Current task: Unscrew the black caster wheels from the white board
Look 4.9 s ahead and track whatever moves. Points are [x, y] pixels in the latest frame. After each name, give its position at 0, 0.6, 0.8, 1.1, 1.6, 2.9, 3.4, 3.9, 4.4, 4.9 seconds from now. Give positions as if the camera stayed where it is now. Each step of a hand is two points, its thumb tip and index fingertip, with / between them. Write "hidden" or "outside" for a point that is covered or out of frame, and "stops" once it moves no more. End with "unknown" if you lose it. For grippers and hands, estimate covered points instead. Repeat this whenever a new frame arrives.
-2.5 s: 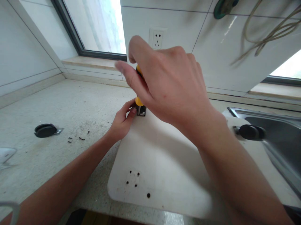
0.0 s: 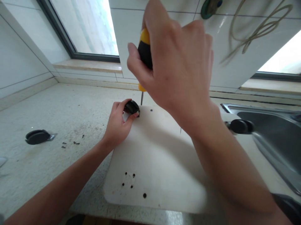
yellow and black screwdriver: [144, 66] [144, 75] [145, 75] [146, 76] [148, 91] [122, 75] [122, 68] [120, 70] [116, 72] [116, 77]
black caster wheel: [132, 108] [132, 107] [132, 107] [132, 107] [133, 108] [137, 111] stops
left hand: [135, 113]/[132, 100] [134, 113]/[131, 100] [134, 113]/[131, 100] [134, 113]/[131, 100] [134, 113]/[131, 100] [139, 119]/[144, 114] [139, 121]/[144, 116] [137, 120]/[144, 116] stops
right hand: [139, 49]/[137, 24] [137, 55]/[142, 52] [138, 56]/[142, 52] [144, 58]/[145, 56] [154, 65]/[148, 60] [109, 61]/[116, 61] [115, 55]/[119, 55] [112, 58]/[117, 54] [104, 54]/[120, 67] [107, 60]/[119, 69]

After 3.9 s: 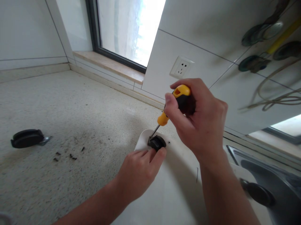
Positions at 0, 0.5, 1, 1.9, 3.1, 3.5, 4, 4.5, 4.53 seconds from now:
yellow and black screwdriver: [169, 111] [169, 116] [170, 123] [164, 127] [170, 126] [168, 120] [170, 120] [168, 114] [168, 114]
right hand: [168, 97]/[172, 93] [167, 97]/[172, 108] [170, 106]/[173, 113] [153, 103]/[167, 112] [150, 114]/[160, 98] [150, 108]/[165, 97] [155, 112]/[162, 97] [162, 105]/[159, 91] [162, 108]/[155, 89]

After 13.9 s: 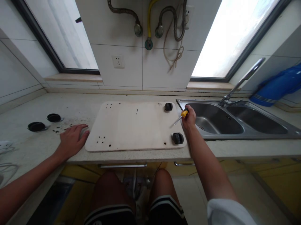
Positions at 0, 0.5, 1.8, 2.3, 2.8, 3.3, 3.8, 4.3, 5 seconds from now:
yellow and black screwdriver: [183, 114] [183, 115] [186, 116] [183, 116] [180, 115] [178, 117] [158, 108] [160, 110] [167, 107]
white board: [136, 125] [136, 125] [136, 125] [136, 125] [136, 125] [136, 124] [120, 113] [117, 111] [117, 111]
black caster wheel: [177, 138] [177, 138] [177, 138] [177, 138] [177, 138] [177, 138] [152, 125] [150, 125] [147, 122]
right hand: [188, 104]/[185, 105] [187, 104]/[184, 105] [189, 106]/[185, 108] [188, 106]/[185, 108] [186, 106]/[182, 107] [185, 106]/[183, 107] [165, 100]/[164, 101] [167, 102]/[165, 104] [172, 94]/[174, 93]

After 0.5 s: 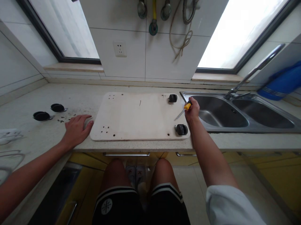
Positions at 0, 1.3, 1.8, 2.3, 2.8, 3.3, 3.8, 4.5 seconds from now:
yellow and black screwdriver: [187, 108] [190, 108] [187, 108] [184, 108] [182, 109] [162, 100] [164, 102] [172, 98]
white board: [140, 116] [140, 116] [140, 116] [140, 116] [140, 115] [124, 104] [120, 101] [120, 101]
black caster wheel: [182, 129] [182, 129] [182, 129] [182, 129] [182, 129] [156, 116] [154, 117] [151, 114]
right hand: [192, 96]/[189, 97] [194, 98]/[190, 100] [193, 99]/[190, 100] [191, 98]/[186, 100] [191, 98]/[188, 100] [170, 92]/[168, 93] [171, 94]/[169, 96] [178, 85]/[180, 83]

